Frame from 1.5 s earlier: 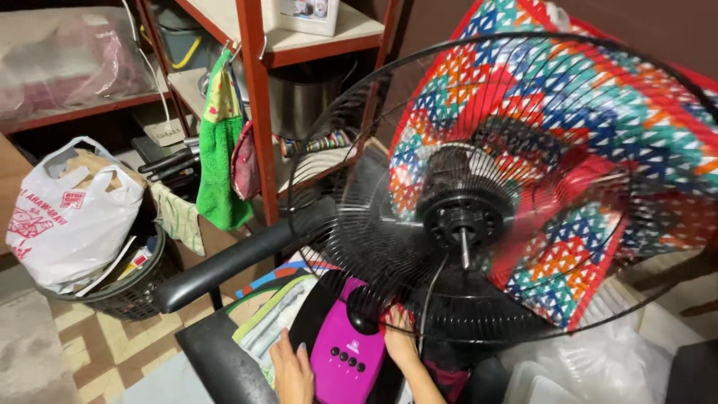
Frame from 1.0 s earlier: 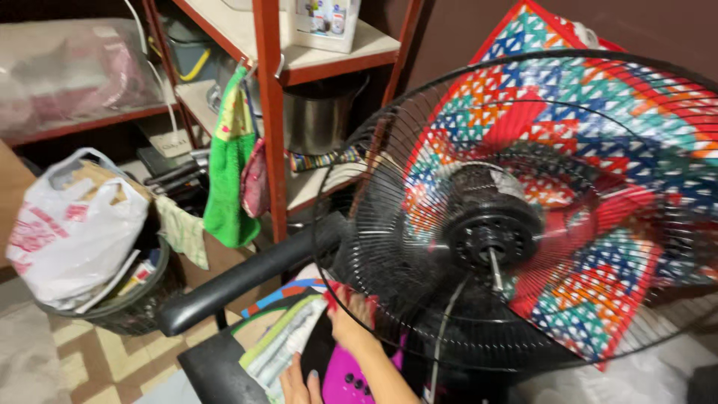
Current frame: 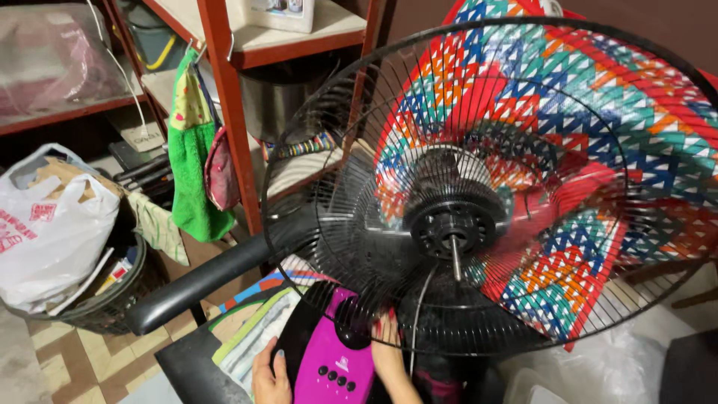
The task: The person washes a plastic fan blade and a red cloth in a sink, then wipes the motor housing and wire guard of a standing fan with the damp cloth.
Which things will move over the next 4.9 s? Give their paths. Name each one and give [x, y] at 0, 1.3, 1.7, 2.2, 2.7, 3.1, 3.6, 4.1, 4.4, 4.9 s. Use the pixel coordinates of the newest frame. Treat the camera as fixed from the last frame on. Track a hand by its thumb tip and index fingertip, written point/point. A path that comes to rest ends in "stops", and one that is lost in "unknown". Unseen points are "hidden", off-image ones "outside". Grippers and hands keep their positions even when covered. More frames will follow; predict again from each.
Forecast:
red cloth: [381, 325] outside [373, 383] [290, 367] [296, 349] [397, 364] [387, 385] [440, 378] [436, 319] [457, 98]
left hand: [280, 355]/[274, 338] [281, 351]/[278, 337] [282, 348]/[280, 335] [263, 356]/[279, 338] [279, 352]/[278, 332] [283, 348]/[278, 334] [364, 372]/[383, 361] [320, 331]/[308, 320] [300, 268]/[281, 244] [279, 244]/[280, 210]
right hand: [373, 331]/[376, 313] [362, 403]/[360, 381] [363, 401]/[363, 375] [295, 384]/[291, 362] [305, 374]/[301, 352] [412, 353]/[408, 343] [419, 376]/[409, 357] [444, 390]/[436, 352] [467, 325]/[465, 278] [438, 97]/[473, 78]

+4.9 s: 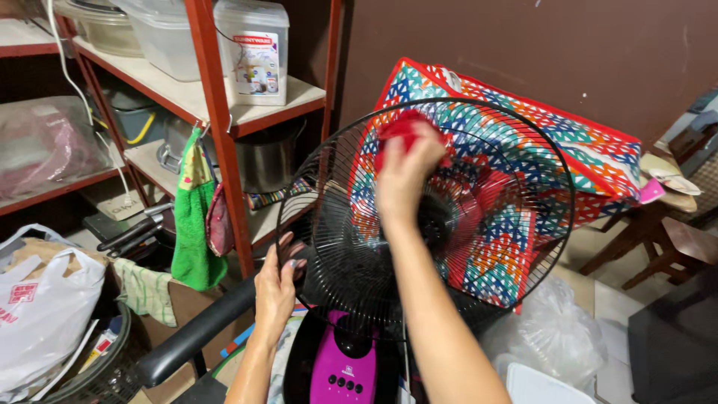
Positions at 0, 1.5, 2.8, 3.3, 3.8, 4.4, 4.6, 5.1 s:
red cloth: [408, 137] [382, 275] [342, 303] [366, 300] [366, 303] [417, 298] [419, 287] [414, 301]
left hand: [290, 261]/[288, 234] [302, 277]/[305, 264] [305, 282]/[307, 270] [304, 279]/[306, 269] [327, 301]/[328, 290] [343, 306]/[346, 296] stops
right hand: [397, 137]/[416, 124] [375, 297]/[373, 271] [348, 327]/[326, 300] [367, 319]/[349, 297] [370, 323]/[356, 303] [418, 312]/[400, 301] [434, 305]/[416, 290] [431, 321]/[411, 303]

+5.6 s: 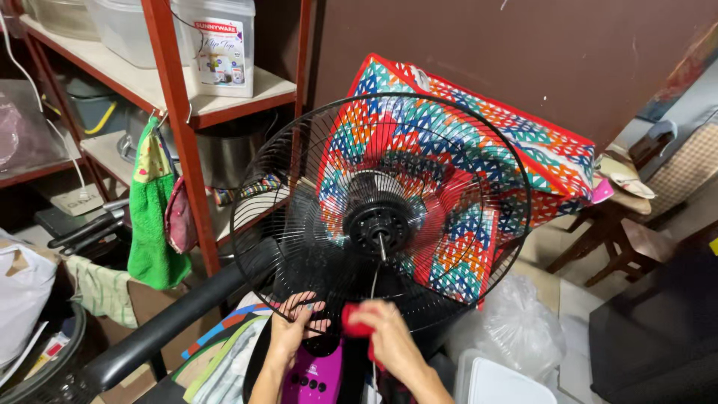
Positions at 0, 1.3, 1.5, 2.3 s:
red cloth: [359, 322] [349, 337] [338, 353] [299, 249]
left hand: [310, 305]/[312, 293] [304, 321]/[304, 317] [312, 345]/[302, 340] [259, 294]/[250, 268]
right hand: [379, 331]/[355, 315] [356, 310]/[339, 303] [340, 328]/[325, 320] [299, 274]/[296, 246]

